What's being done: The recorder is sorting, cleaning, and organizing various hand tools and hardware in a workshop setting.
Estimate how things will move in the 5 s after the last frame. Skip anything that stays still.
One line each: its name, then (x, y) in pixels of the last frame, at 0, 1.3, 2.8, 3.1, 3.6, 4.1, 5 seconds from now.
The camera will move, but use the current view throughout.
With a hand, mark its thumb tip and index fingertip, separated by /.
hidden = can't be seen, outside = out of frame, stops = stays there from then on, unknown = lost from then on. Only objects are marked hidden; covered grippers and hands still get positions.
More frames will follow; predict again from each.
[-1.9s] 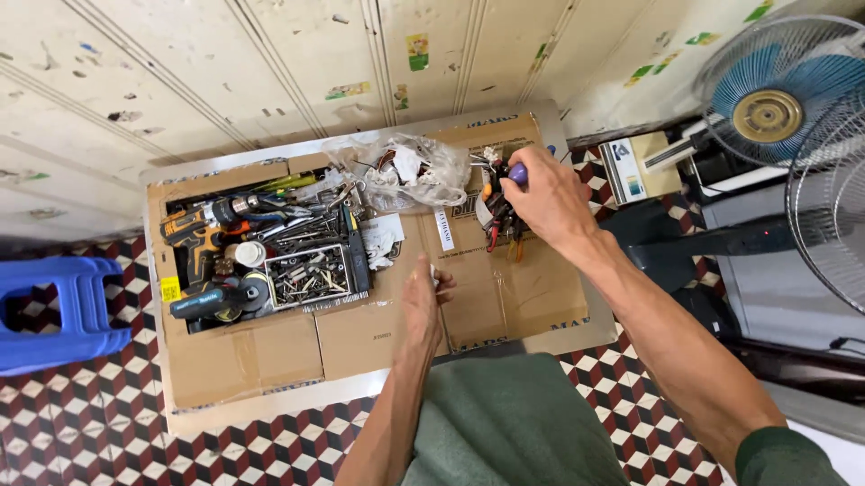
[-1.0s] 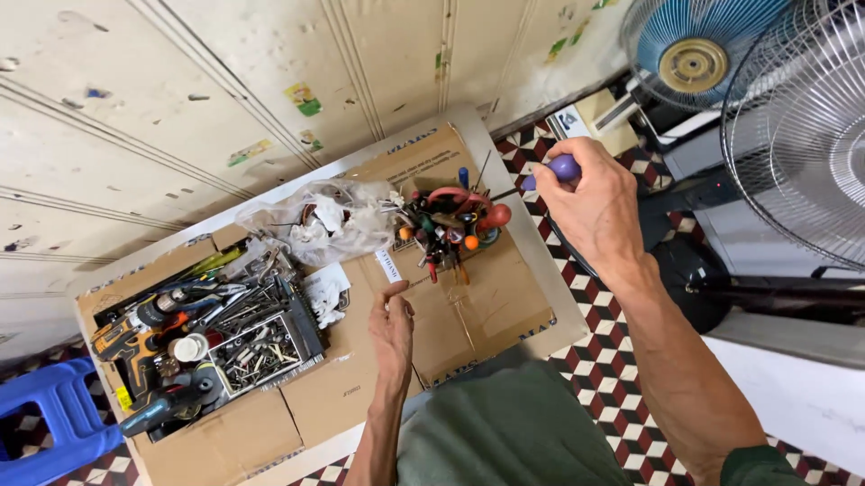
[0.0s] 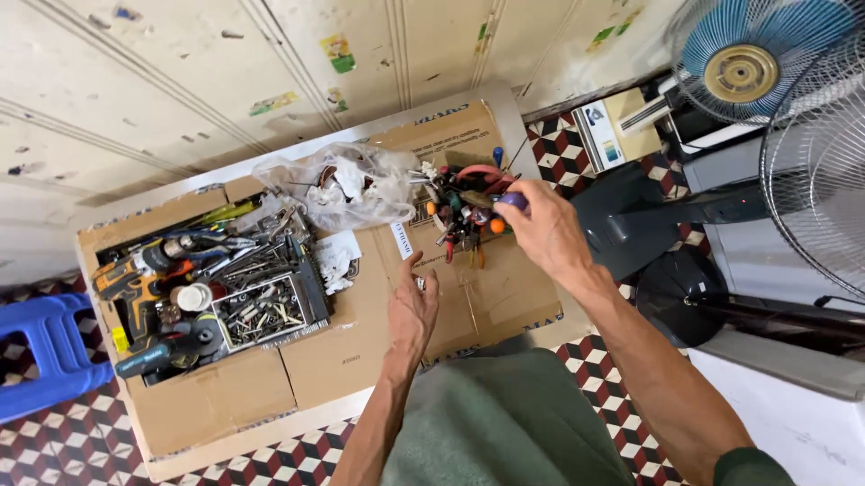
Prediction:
purple-handled screwdriver: (512, 201) (482, 212) stops
crumpled white paper sheet: (337, 262) (337, 262) (330, 315) (338, 246) (338, 169) (331, 179) (331, 179)
small white wiping tissue: (420, 282) hidden hidden (326, 309) (281, 248) (245, 266) (264, 346)
metal spray gun: (274, 216) (274, 216) (274, 216) (274, 216) (274, 216) (263, 236) (319, 289)
left hand: (432, 275)/(416, 254) (354, 364)/(360, 361) (312, 311)/(331, 298) (313, 304)/(324, 293) (295, 231)/(255, 229) (258, 257)/(244, 243) (237, 332)/(274, 316)
right hand: (497, 210)/(505, 196) (391, 262)/(401, 259) (315, 322)/(315, 305) (334, 249)/(341, 235) (346, 182)/(343, 172) (325, 254)/(330, 243) (308, 323)/(311, 313)

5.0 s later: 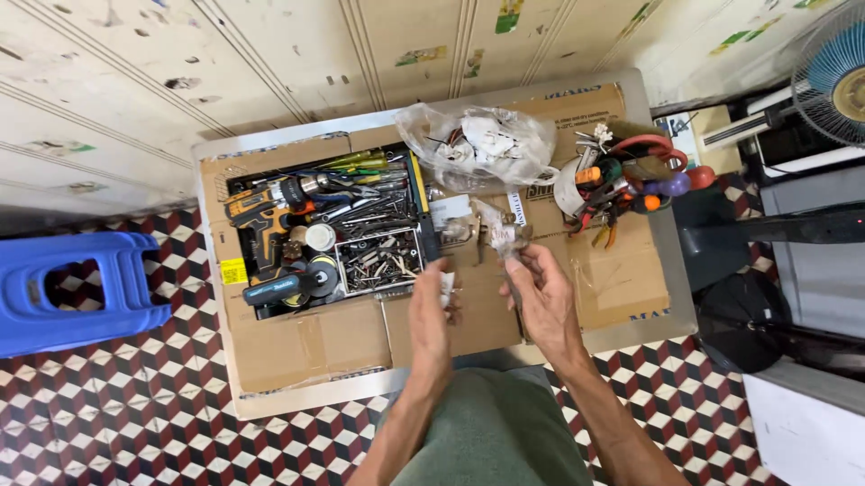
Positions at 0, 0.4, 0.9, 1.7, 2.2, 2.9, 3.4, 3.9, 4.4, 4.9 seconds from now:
small white wiping tissue: (446, 288) hidden hidden (469, 239) (461, 261) (497, 239) (511, 256) (447, 257) (454, 273) (501, 262)
metal spray gun: (503, 238) (463, 260) (457, 281) (455, 267) (461, 263) (471, 280) (479, 283) (456, 292) (467, 286) (476, 266)
left hand: (430, 268)/(449, 261) (455, 259)/(467, 262) (431, 263)/(467, 253) (473, 282)/(468, 252) (471, 287)/(465, 246) (464, 311)/(471, 263) (483, 304)/(461, 262) (480, 309)/(484, 293) (481, 313)/(465, 291) (463, 310)/(458, 271)
right hand: (512, 265)/(506, 258) (472, 319)/(478, 292) (497, 300)/(477, 277) (464, 261)/(470, 243) (467, 276)/(471, 268) (496, 248)/(501, 238) (507, 265)/(511, 249) (454, 265)/(456, 251) (463, 283)/(466, 267) (509, 255)/(510, 233)

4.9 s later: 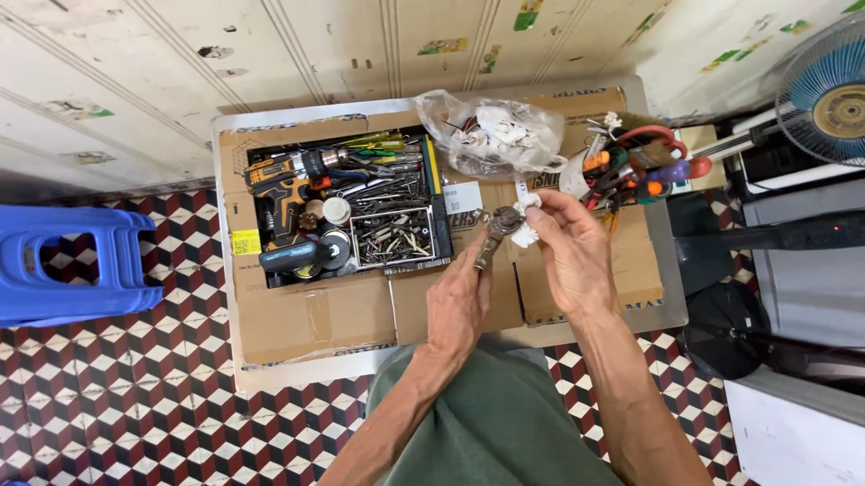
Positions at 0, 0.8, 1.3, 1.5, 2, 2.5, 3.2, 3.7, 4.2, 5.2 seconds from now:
small white wiping tissue: (526, 223) (549, 225) (565, 231) (553, 257) (540, 262) (549, 247) (560, 303) (535, 307) (565, 336) (595, 293)
metal spray gun: (499, 229) (483, 221) (482, 235) (484, 235) (476, 235) (478, 240) (513, 295) (489, 294) (486, 287) (494, 275)
left hand: (484, 271)/(484, 230) (473, 268)/(453, 199) (481, 240)/(486, 250) (487, 244)/(468, 240) (458, 240)/(454, 239) (467, 245)/(461, 248) (509, 304)/(492, 288) (486, 300)/(468, 289) (481, 282)/(481, 286) (431, 284)/(425, 279)
right hand: (535, 215)/(536, 196) (568, 211)/(545, 200) (545, 224)/(550, 216) (559, 216)/(555, 237) (549, 231)/(536, 239) (533, 234)/(518, 221) (550, 266)/(537, 285) (523, 278)/(517, 291) (555, 309)/(547, 312) (577, 274)/(571, 283)

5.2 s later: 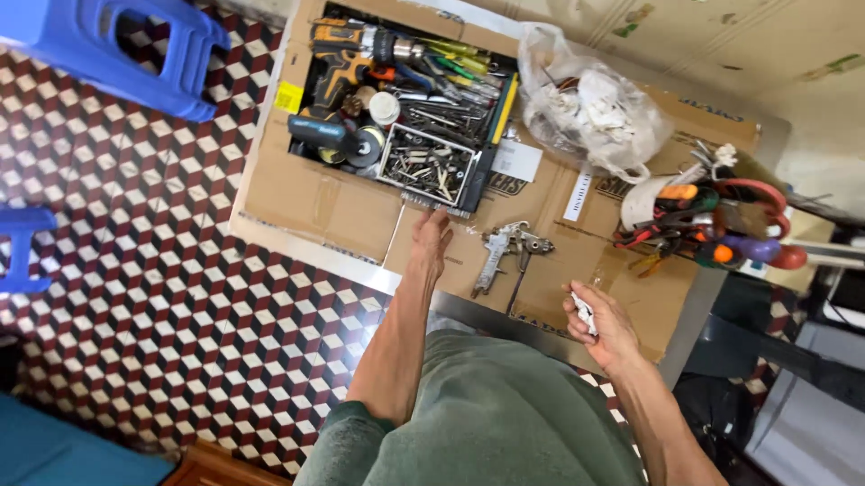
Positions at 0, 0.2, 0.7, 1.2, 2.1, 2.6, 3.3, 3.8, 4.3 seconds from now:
small white wiping tissue: (584, 313) (569, 306) (517, 203) hidden hidden hidden (475, 174) (488, 172) (500, 170)
left hand: (443, 217)/(441, 209) (436, 206)/(437, 201) (428, 188)/(434, 191) (433, 185)/(430, 187) (434, 183)/(436, 190) (430, 188)/(435, 193) (436, 130)/(432, 115) (447, 116)/(443, 96) (473, 110)/(470, 86)
right hand: (578, 286)/(567, 291) (558, 278)/(548, 286) (492, 197)/(498, 218) (473, 162)/(478, 185) (469, 160)/(474, 182) (466, 174)/(480, 185) (464, 167)/(474, 165) (472, 161)/(479, 162) (483, 158)/(490, 161)

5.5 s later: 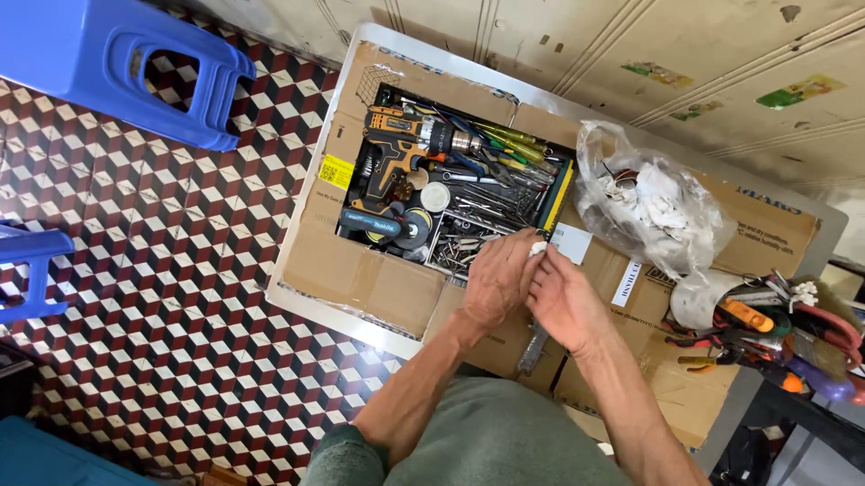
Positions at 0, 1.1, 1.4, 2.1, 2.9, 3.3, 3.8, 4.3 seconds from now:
small white wiping tissue: (538, 248) (612, 457) (629, 454) (583, 393) hidden hidden (520, 324) (535, 346)
metal spray gun: (535, 343) (563, 343) (595, 372) (539, 354) (492, 203) (498, 199) stops
left hand: (538, 260)/(538, 242) (568, 367)/(559, 364) (582, 404)/(574, 384) (508, 372)/(518, 348) (381, 178)/(367, 131) (425, 185)/(429, 178) (456, 178)/(466, 162) (449, 177)/(450, 164)
right hand: (554, 249)/(540, 252) (619, 446)/(605, 434) (639, 439)/(620, 432) (562, 358)/(555, 358) (502, 206)/(506, 223) (513, 206)/(533, 196) (501, 305)/(515, 297) (519, 326)/(525, 317)

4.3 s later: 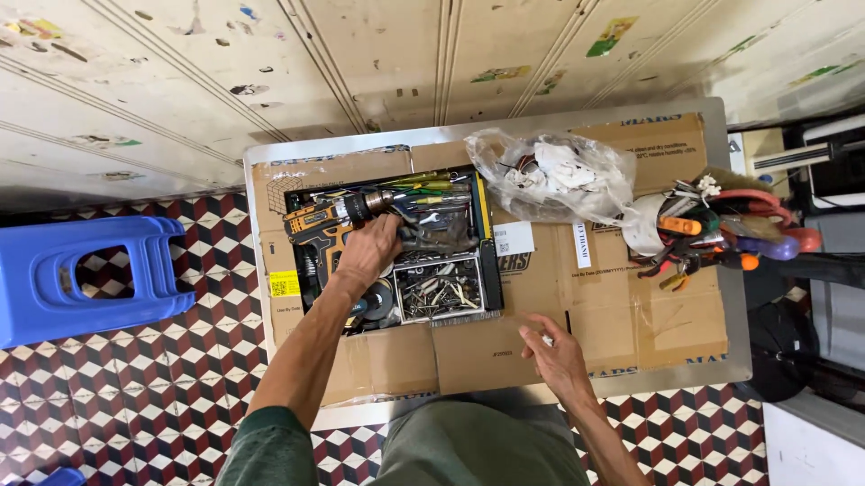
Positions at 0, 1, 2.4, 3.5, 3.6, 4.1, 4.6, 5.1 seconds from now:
small white wiping tissue: (546, 340) hidden hidden hidden (710, 403) (693, 395) (677, 387) (691, 396)
blue-handled pliers: (403, 216) (402, 229) (610, 349) (620, 360) (622, 360) (662, 408) (690, 444) (706, 434)
left hand: (397, 239)/(392, 228) (405, 250)/(398, 231) (596, 344)/(611, 362) (641, 365)/(610, 320) (649, 367)/(617, 321) (669, 402)/(664, 388) (711, 442)/(692, 422) (706, 422)/(700, 431)
right hand: (523, 331)/(524, 319) (460, 230)/(473, 201) (641, 343)/(623, 349) (690, 419)/(672, 406) (713, 393)/(693, 392) (686, 385)/(665, 373) (668, 400)/(652, 382) (679, 367)/(661, 396)

